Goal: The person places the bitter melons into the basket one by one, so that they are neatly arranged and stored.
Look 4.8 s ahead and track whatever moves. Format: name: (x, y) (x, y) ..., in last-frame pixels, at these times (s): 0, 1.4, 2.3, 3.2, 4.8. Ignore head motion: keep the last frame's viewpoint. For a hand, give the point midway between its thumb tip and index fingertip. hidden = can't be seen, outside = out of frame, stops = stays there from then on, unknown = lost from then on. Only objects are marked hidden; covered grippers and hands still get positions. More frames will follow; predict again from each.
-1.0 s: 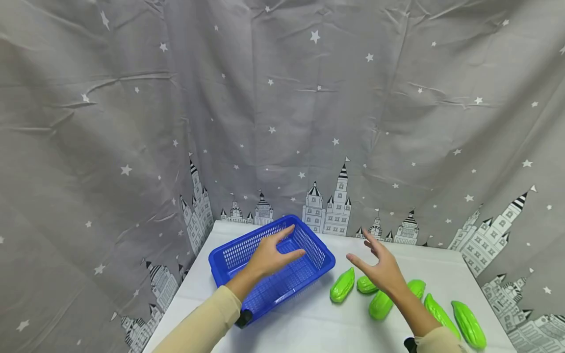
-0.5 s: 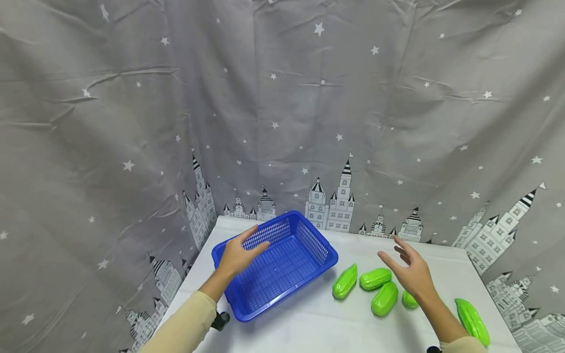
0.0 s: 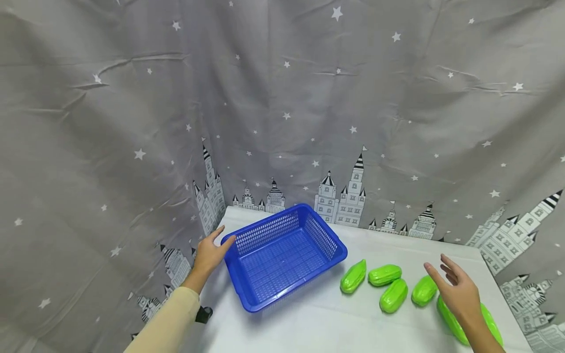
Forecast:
green bitter melon: (490, 325) (490, 325) (484, 320) hidden (453, 252)
right hand: (425, 258) (485, 312) (483, 329) unknown

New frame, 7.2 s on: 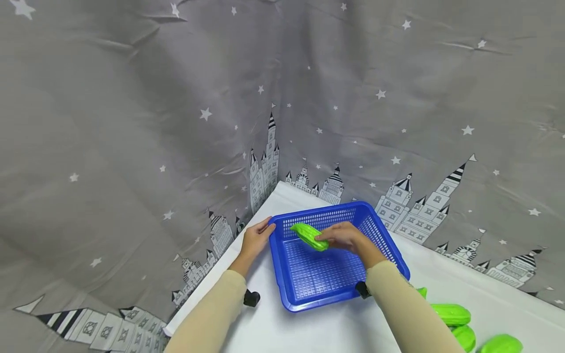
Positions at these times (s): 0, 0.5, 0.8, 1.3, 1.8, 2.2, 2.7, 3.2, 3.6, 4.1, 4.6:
green bitter melon: (310, 236) (299, 243) (296, 250) (291, 255) stops
right hand: (306, 237) (296, 245) (293, 253) (285, 260) (287, 252) (290, 244) (297, 215) (320, 211) (359, 214) (427, 241) (485, 294)

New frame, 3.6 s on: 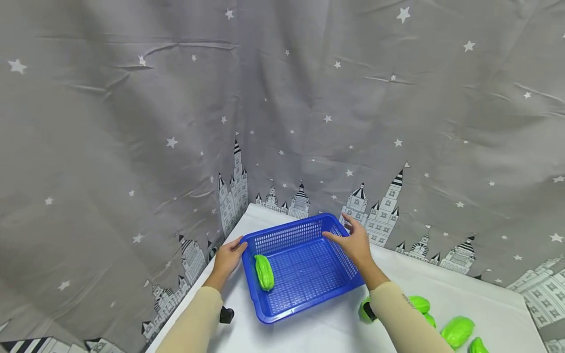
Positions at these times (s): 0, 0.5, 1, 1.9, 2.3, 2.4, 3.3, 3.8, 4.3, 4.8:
green bitter melon: (478, 347) (478, 347) (478, 347) (478, 347) outside outside (504, 349) (508, 319) (490, 302) (429, 261)
right hand: (322, 223) (383, 240) (436, 280) outside outside outside (481, 349) (485, 319) (469, 301) (415, 259)

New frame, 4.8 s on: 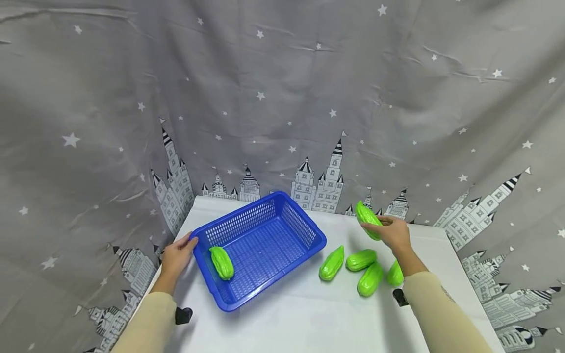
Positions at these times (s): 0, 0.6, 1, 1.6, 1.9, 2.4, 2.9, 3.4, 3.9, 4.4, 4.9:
green bitter melon: (369, 220) (311, 215) (278, 219) (247, 235) (241, 243) (236, 253) (238, 254) (243, 253) stops
right hand: (359, 220) (301, 216) (269, 222) (237, 239) (231, 248) (227, 260) (230, 258) (229, 248) (231, 248) (235, 242) (234, 218)

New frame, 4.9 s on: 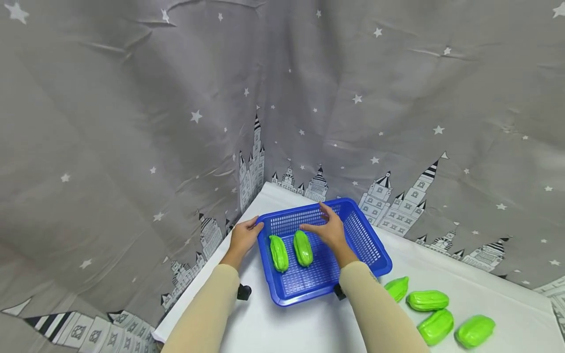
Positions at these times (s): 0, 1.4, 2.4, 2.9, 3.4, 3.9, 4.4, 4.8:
right hand: (300, 214) (412, 234) (470, 287) (469, 307) (465, 320) stops

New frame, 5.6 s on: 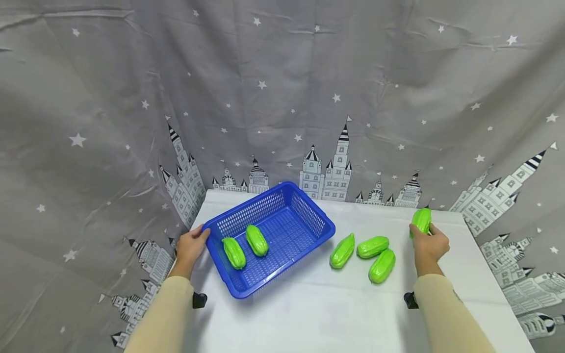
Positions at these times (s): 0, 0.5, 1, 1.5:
green bitter melon: (421, 222) (400, 210) (373, 200) (336, 194)
right hand: (412, 225) (391, 212) (365, 202) (327, 196)

